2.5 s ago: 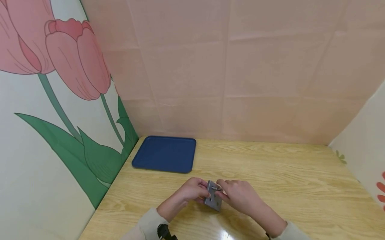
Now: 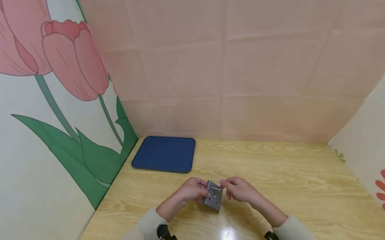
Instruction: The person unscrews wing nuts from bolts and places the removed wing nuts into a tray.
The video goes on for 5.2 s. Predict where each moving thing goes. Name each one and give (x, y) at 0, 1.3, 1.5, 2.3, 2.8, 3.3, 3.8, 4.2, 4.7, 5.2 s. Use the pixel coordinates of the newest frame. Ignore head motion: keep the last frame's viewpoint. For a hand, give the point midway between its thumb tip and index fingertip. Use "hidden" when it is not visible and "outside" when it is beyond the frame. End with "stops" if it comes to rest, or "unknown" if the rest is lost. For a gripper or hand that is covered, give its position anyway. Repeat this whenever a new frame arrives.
right hand: (227, 185) (225, 194) (226, 193) (227, 187) (226, 188) (226, 187) (224, 189) (226, 190) (226, 189) (228, 179)

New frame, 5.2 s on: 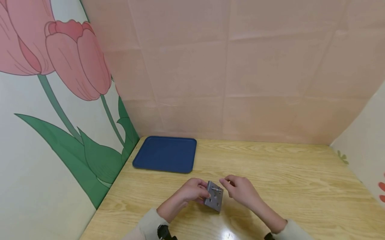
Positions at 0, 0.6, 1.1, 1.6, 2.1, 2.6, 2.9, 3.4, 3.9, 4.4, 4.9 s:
right hand: (227, 183) (226, 188) (225, 190) (225, 190) (223, 194) (226, 195) (224, 193) (226, 187) (225, 190) stops

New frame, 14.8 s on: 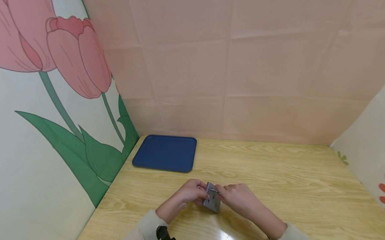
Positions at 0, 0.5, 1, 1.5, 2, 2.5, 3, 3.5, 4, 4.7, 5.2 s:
right hand: (225, 195) (224, 187) (226, 189) (225, 191) (224, 193) (224, 190) (226, 187) (225, 191) stops

